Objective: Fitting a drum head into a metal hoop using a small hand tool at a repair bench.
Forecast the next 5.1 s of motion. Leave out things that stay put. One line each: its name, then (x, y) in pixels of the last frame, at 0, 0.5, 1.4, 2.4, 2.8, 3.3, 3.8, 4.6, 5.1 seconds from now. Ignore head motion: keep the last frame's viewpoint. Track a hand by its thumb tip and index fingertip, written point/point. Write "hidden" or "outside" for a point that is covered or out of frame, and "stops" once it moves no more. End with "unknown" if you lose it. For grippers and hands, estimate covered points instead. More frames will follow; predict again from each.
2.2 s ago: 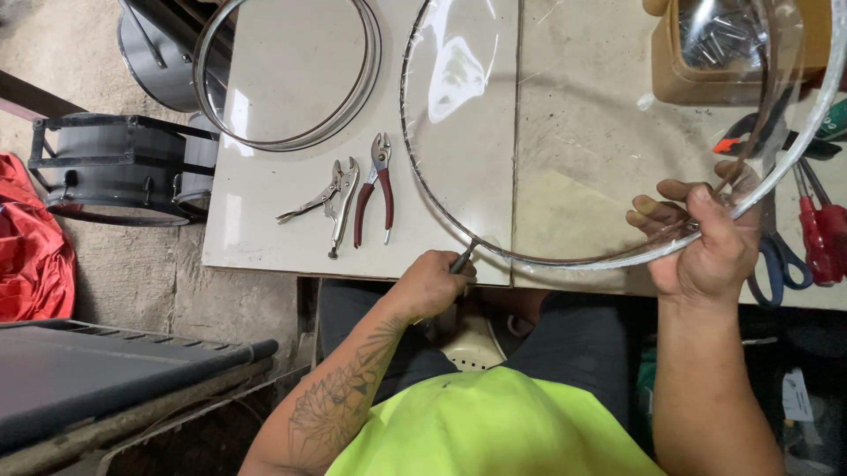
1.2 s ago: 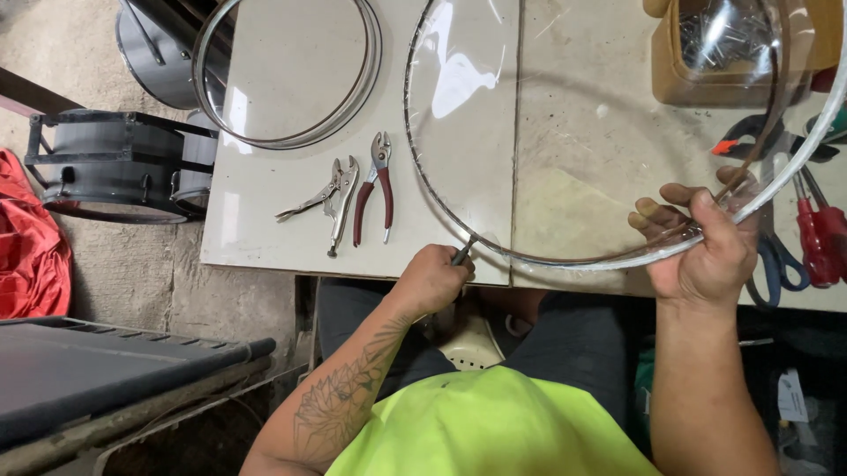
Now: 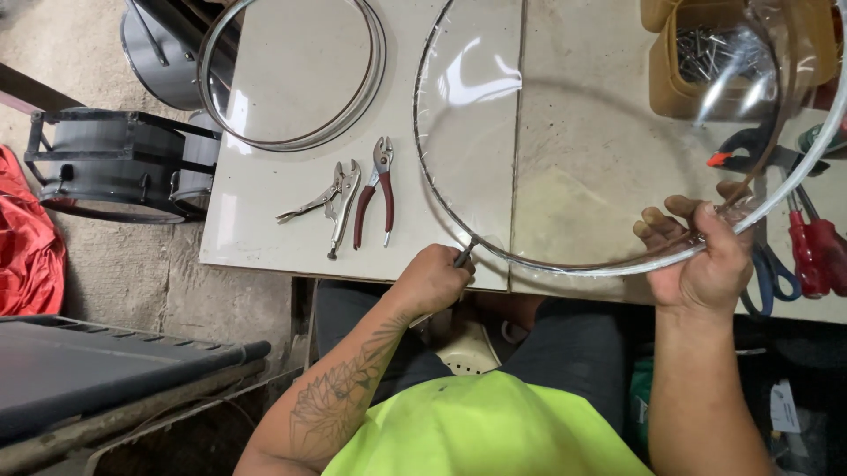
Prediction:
clear drum head with metal hoop: (606, 95) (607, 94) (594, 104) (602, 99) (610, 98) (608, 85) (588, 97) (597, 100) (607, 97)
small dark metal pincers: (464, 255) (464, 255) (459, 271) (457, 261) (459, 261) (462, 263) (463, 266) (462, 271) (476, 271)
left hand: (467, 274)/(459, 285) (465, 278)/(460, 284) (462, 288)/(453, 296) (458, 276)/(451, 289) (459, 275)/(450, 288) (459, 277)/(452, 284) (460, 282)/(453, 285) (462, 290)/(471, 292) (472, 293)/(490, 286)
right hand: (701, 207)/(723, 189) (702, 210)/(721, 188) (695, 210)/(710, 190) (706, 213)/(721, 193) (717, 219)/(734, 198) (715, 198)/(731, 180) (695, 189)/(709, 169) (709, 188)/(713, 187) (723, 191)/(737, 172)

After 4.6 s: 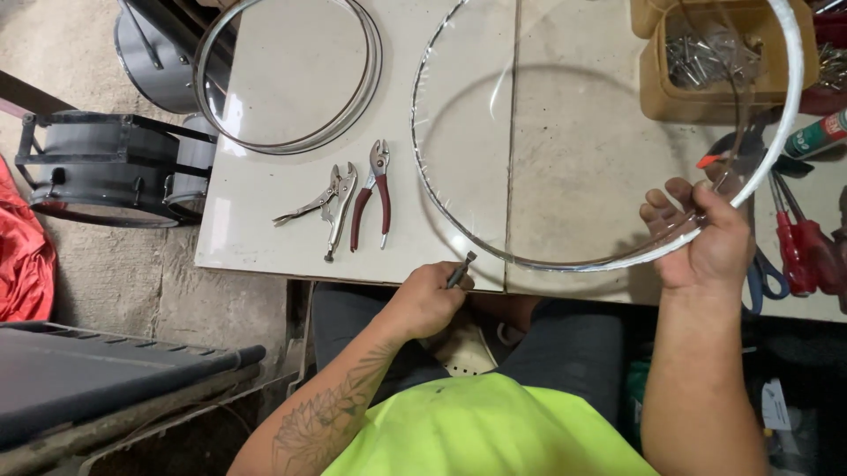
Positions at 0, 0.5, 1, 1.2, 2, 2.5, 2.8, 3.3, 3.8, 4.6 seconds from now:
clear drum head with metal hoop: (589, 103) (599, 101) (608, 91) (610, 89) (612, 90) (612, 88) (601, 87) (603, 105) (605, 105) (606, 96)
left hand: (458, 291)/(467, 293) (468, 293)/(485, 287) (467, 280)/(460, 291) (467, 280)/(473, 288) (465, 282)/(483, 277) (466, 277)/(458, 287) (465, 282)/(465, 289) (466, 285)/(484, 282) (456, 284)/(474, 278) (462, 271)/(452, 285)
right hand: (698, 189)/(702, 188) (712, 192)/(725, 174) (714, 194)/(734, 174) (715, 200)/(735, 175) (715, 204)/(737, 181) (714, 203)/(735, 180) (711, 190)/(713, 184) (710, 186)/(722, 167) (713, 195)/(725, 182) (710, 200)/(727, 177)

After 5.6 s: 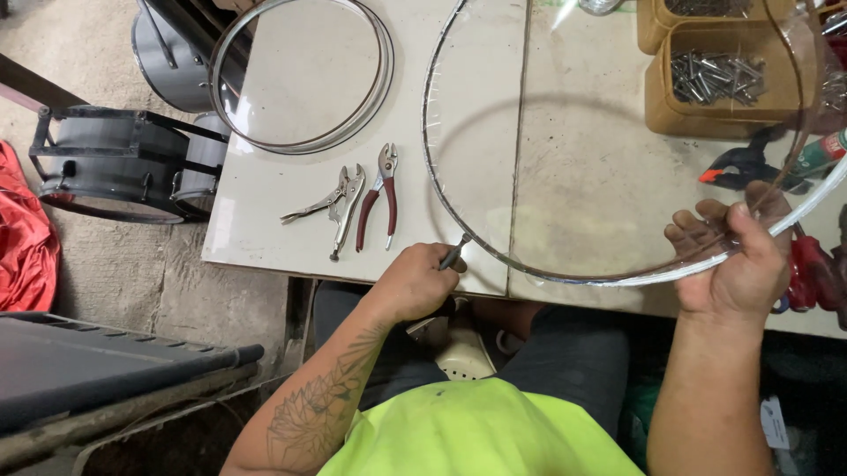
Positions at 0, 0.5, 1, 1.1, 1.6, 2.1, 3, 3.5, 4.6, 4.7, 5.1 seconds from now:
clear drum head with metal hoop: (619, 103) (625, 102) (626, 103) (626, 103) (616, 99) (597, 127) (529, 176) (531, 165) (541, 146) (539, 149) (527, 161)
small dark metal pincers: (451, 255) (452, 255) (451, 256) (450, 255) (456, 260) (458, 263) (452, 250) (464, 233) (438, 277) (445, 281) (454, 270)
left hand: (447, 274)/(463, 275) (451, 273)/(443, 286) (450, 272)/(442, 287) (449, 271)/(441, 286) (452, 280)/(440, 281) (456, 280)/(457, 288) (454, 262)/(460, 245) (464, 252)/(464, 239) (440, 296)/(451, 287) (446, 302)/(460, 296) (459, 294)/(470, 288)
right hand: (735, 209)/(752, 191) (742, 216)/(761, 192) (739, 218)/(759, 190) (738, 218)/(758, 190) (736, 198)/(746, 182) (706, 194)/(708, 187) (632, 200)/(616, 215) (582, 255)/(588, 227) (488, 247)/(511, 258) (489, 245)/(515, 257) (500, 244)/(524, 247)

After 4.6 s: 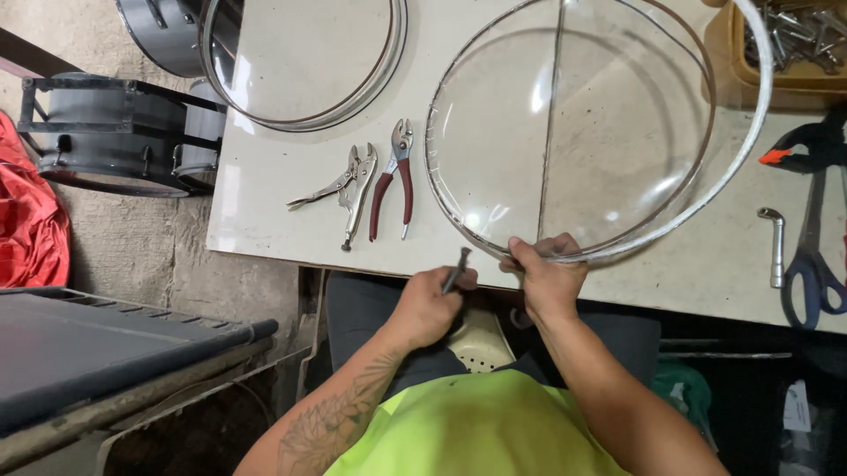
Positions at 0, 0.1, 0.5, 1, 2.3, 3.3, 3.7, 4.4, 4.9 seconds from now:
clear drum head with metal hoop: (576, 126) (573, 129) (558, 141) (562, 136) (565, 140) (554, 133) (550, 137) (548, 141) (543, 146)
small dark metal pincers: (455, 272) (463, 275) (472, 264) (479, 260) (477, 253) (475, 255) (472, 261) (469, 263) (466, 264)
left hand: (458, 293)/(470, 282) (464, 299)/(479, 291) (479, 291)/(489, 283) (481, 288)/(491, 287) (484, 272)/(476, 282) (475, 273)/(472, 283) (474, 279)/(473, 288) (471, 282)/(472, 285) (465, 285)/(473, 282)
right hand: (510, 239)/(536, 252) (512, 237)/(540, 250) (523, 235)/(550, 237) (527, 231)/(554, 237) (524, 233)/(548, 243) (551, 281)/(568, 260) (531, 251)/(491, 238) (524, 253)/(497, 229) (524, 258)/(494, 233)

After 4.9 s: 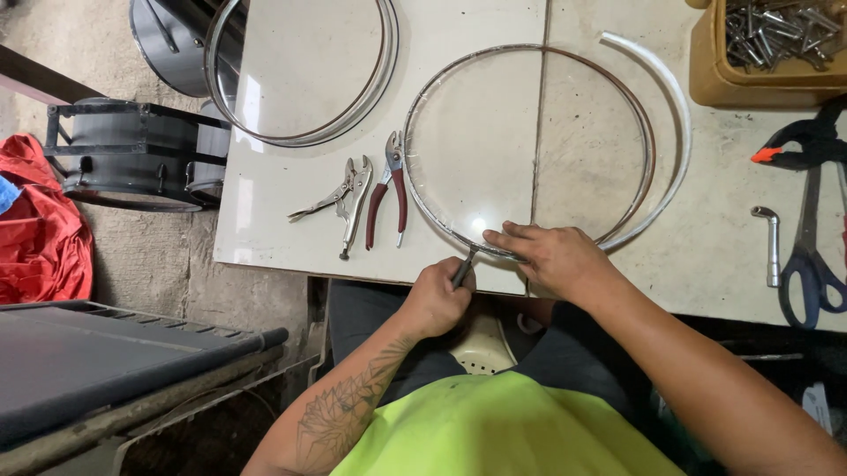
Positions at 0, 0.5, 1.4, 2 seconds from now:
left hand: (462, 290)/(470, 286) (468, 293)/(466, 307) stops

